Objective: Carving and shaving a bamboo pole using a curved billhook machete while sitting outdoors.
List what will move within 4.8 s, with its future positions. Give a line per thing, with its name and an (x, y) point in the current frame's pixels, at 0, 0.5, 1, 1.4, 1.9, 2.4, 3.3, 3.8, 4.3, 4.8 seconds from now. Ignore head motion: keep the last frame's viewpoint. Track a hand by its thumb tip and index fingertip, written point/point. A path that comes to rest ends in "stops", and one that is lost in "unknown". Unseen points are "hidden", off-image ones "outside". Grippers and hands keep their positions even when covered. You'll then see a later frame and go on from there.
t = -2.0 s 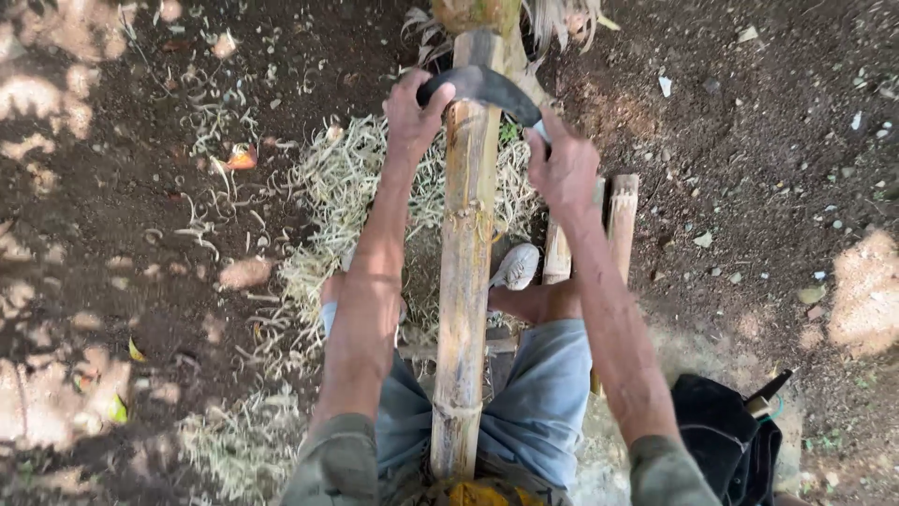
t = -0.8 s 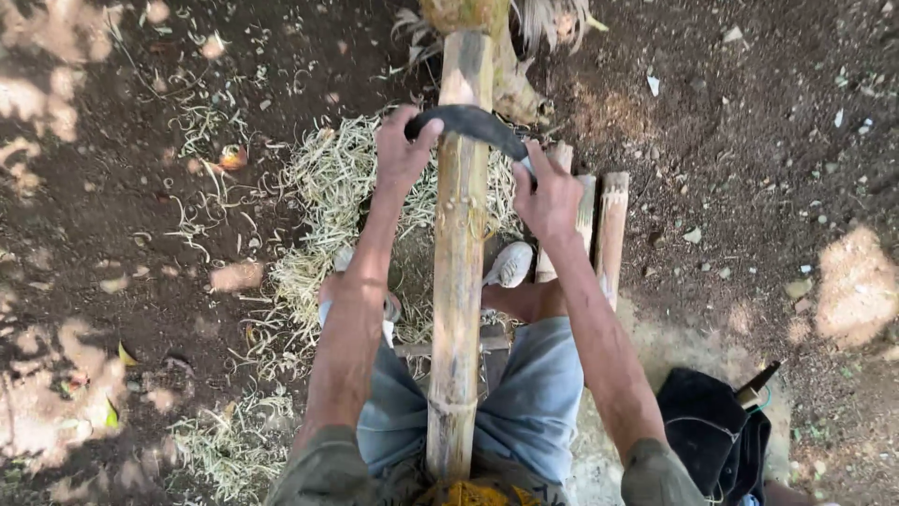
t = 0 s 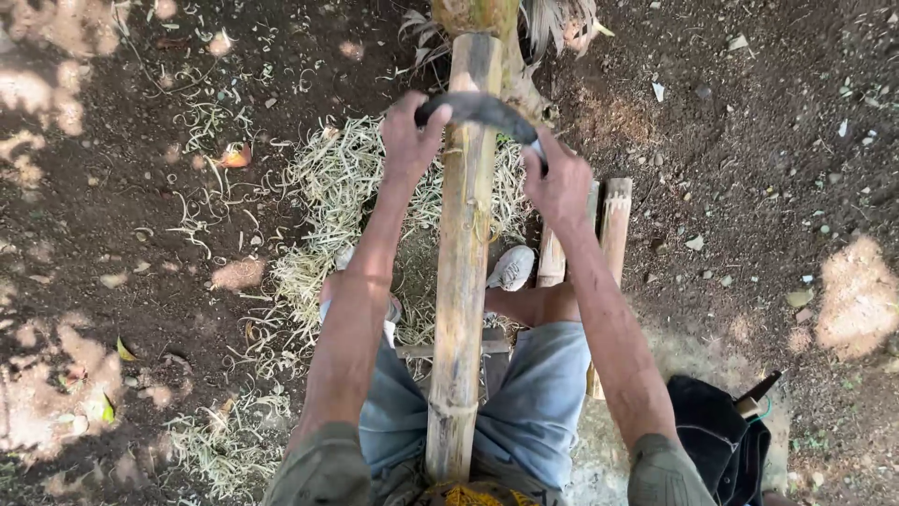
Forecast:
curved billhook machete: (507, 118) (516, 94) (508, 122) (510, 75) (506, 96) (504, 107) (508, 115) (502, 177) (510, 58) (500, 69)
left hand: (447, 105)/(429, 117) (461, 78)/(445, 83) (452, 111)/(438, 119) (446, 76)/(436, 82) (446, 87)/(431, 93) (445, 100)/(431, 111) (451, 107)/(437, 119) (442, 175)/(428, 178) (446, 60)/(436, 76) (437, 68)/(426, 80)
right hand: (530, 146)/(530, 126) (540, 126)/(546, 108) (536, 154)/(537, 142) (534, 105)/(543, 84) (529, 130)/(540, 116) (527, 137)/(536, 116) (535, 139)/(540, 129) (528, 199)/(534, 183) (538, 90)/(550, 70) (525, 102)/(536, 81)

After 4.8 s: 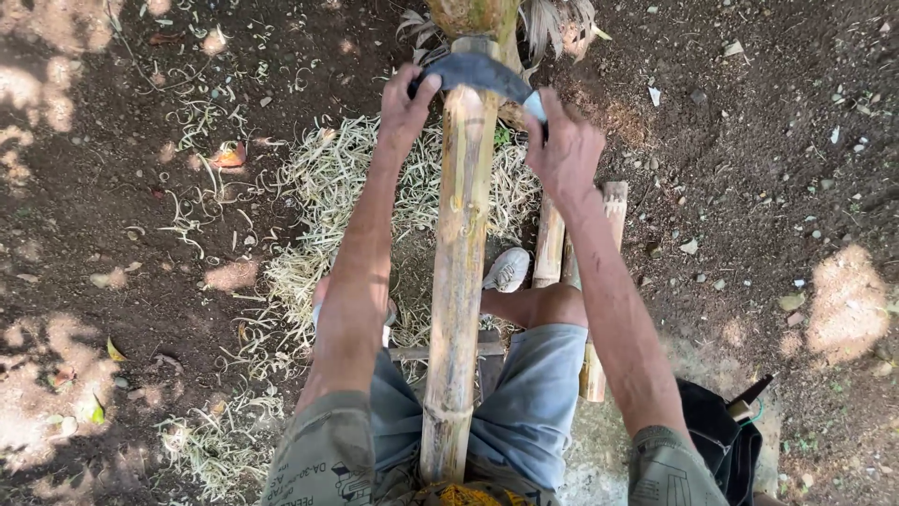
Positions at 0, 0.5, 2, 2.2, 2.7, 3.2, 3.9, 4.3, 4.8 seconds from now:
curved billhook machete: (503, 79) (502, 108) (501, 189) (546, 179) (547, 254) (558, 254) (521, 142) (524, 59) (522, 127)
long shaved bamboo pole: (458, 261) (458, 261) (458, 261) (458, 261) (465, 276) (473, 283) (474, 265) stops
left hand: (439, 76)/(428, 87) (435, 107)/(422, 119) (441, 186)/(430, 181) (438, 265)/(400, 231) (481, 386)/(454, 342) (496, 377)/(444, 330) (459, 123)/(450, 97) (460, 56)/(445, 43) (462, 114)/(453, 108)
right hand: (528, 112)/(540, 91) (529, 133)/(541, 118) (528, 223)/(537, 203) (554, 241)/(552, 231) (540, 316)/(525, 327) (552, 317)/(539, 318) (543, 170)/(548, 161) (546, 92)/(549, 79) (544, 155)/(553, 142)

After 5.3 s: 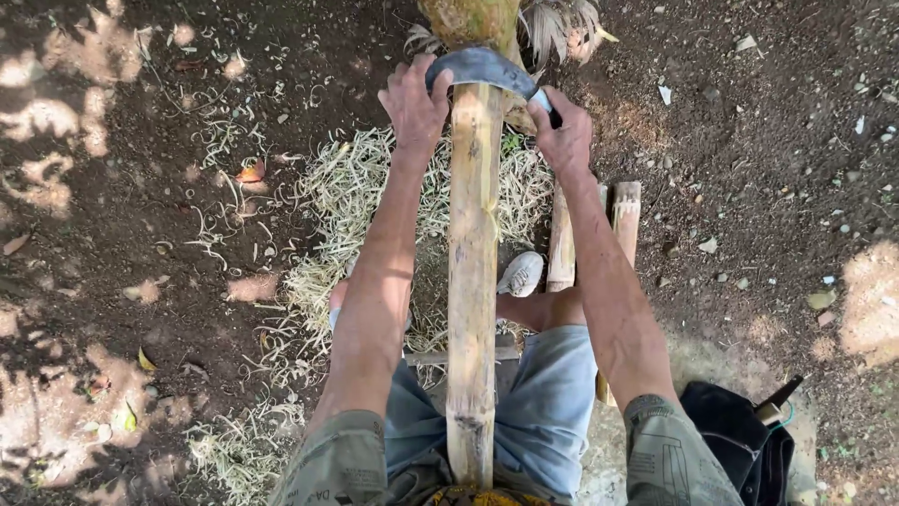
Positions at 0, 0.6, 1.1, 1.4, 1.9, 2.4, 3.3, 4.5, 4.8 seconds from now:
curved billhook machete: (510, 76) (508, 111) (512, 68) (511, 103) (510, 119) (513, 89) (512, 76) (509, 97) (513, 91)
left hand: (448, 79)/(433, 64) (444, 103)/(435, 85) (442, 73)/(429, 55) (446, 94)/(432, 79) (447, 104)/(441, 95) (442, 90)/(438, 71) (443, 80)/(441, 66) (447, 96)/(443, 81) (447, 94)/(444, 82)
right hand: (529, 108)/(535, 95) (534, 136)/(541, 132) (533, 96)/(544, 80) (536, 131)/(547, 119) (539, 135)/(549, 123) (538, 115)/(550, 102) (543, 95)/(551, 84) (537, 119)/(548, 108) (542, 121)/(548, 113)

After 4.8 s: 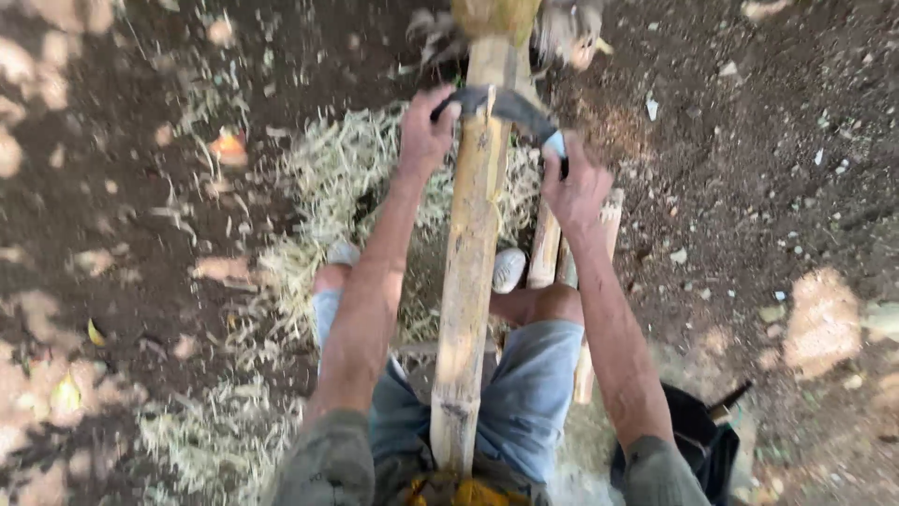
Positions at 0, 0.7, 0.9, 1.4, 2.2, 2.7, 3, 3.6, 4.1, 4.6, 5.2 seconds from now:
curved billhook machete: (523, 111) (506, 198) (515, 132) (517, 134) (534, 114) (533, 124) (533, 118) (531, 151) (532, 134) (527, 181) (532, 160)
left hand: (455, 106)/(452, 93) (441, 195)/(439, 184) (443, 130)/(438, 118) (446, 135)/(446, 122) (473, 111)/(465, 103) (472, 124)/(462, 119) (469, 111)/(462, 107) (465, 155)/(462, 152) (472, 134)/(463, 129) (465, 184)/(461, 185) (471, 157)/(465, 155)
right hand: (550, 144)/(557, 137) (534, 224)/(545, 212) (545, 155)/(553, 150) (546, 162)/(551, 153) (536, 132)/(559, 124) (524, 138)/(550, 138) (524, 131)/(548, 134) (520, 154)/(545, 172) (522, 148)/(548, 156) (517, 191)/(544, 199) (522, 171)/(547, 186)

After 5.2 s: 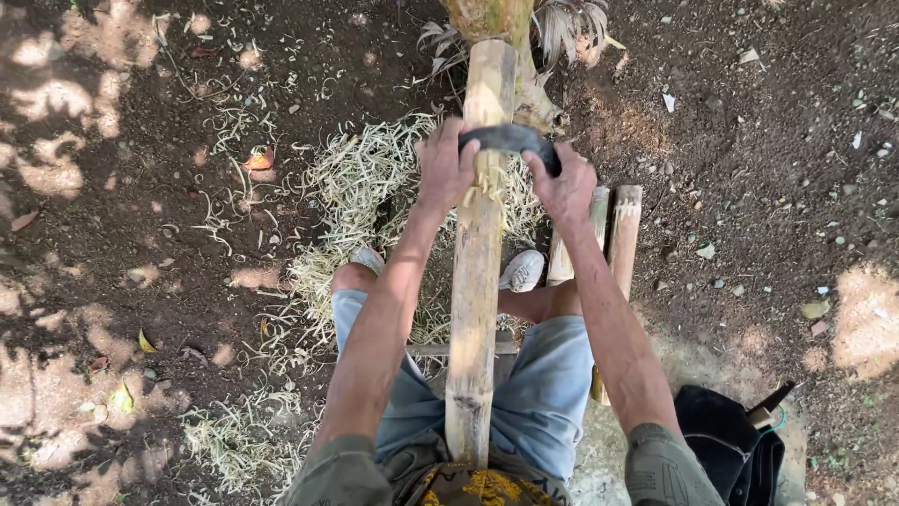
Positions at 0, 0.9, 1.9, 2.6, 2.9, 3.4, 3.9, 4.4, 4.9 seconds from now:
curved billhook machete: (532, 142) (534, 145) (535, 139) (583, 171) (622, 226) (618, 224) (618, 233) (601, 230) (586, 220)
long shaved bamboo pole: (476, 256) (476, 256) (476, 256) (476, 256) (476, 256) (476, 256) (480, 274) (480, 274) (493, 270)
left hand: (473, 141)/(467, 139) (475, 136)/(472, 138) (479, 133)/(472, 126) (499, 208)/(497, 157) (520, 215)/(524, 223) (469, 291)/(474, 282) (456, 377)/(469, 345) (484, 386)/(474, 362) (501, 372)/(483, 349)
right hand: (524, 153)/(549, 168) (527, 154)/(548, 165) (522, 151)/(546, 164) (581, 206)/(572, 228) (615, 256)/(602, 274) (611, 258)/(598, 276) (612, 266)/(599, 285) (595, 260)/(582, 280) (585, 244)/(576, 264)

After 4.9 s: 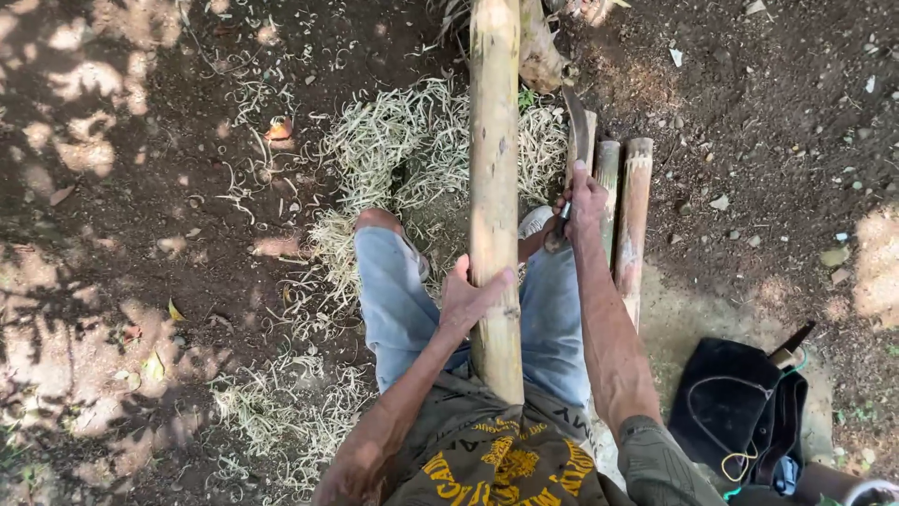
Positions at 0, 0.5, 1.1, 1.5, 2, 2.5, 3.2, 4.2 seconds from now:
curved billhook machete: (580, 138) (593, 154) (535, 24) outside (528, 50) outside (523, 66) (522, 27)
left hand: (506, 275)/(488, 263) (492, 285)/(483, 274) (473, 29)/(466, 2) outside (464, 53)/(466, 51) (472, 2)/outside (469, 76)/(466, 70) (467, 36)/(465, 23)
right hand: (581, 162)/(574, 185) (593, 182)/(580, 196) (529, 47)/(554, 70) outside (508, 58)/(542, 65) (514, 5)/(544, 7) (514, 74)/(539, 69) (511, 44)/(540, 54)

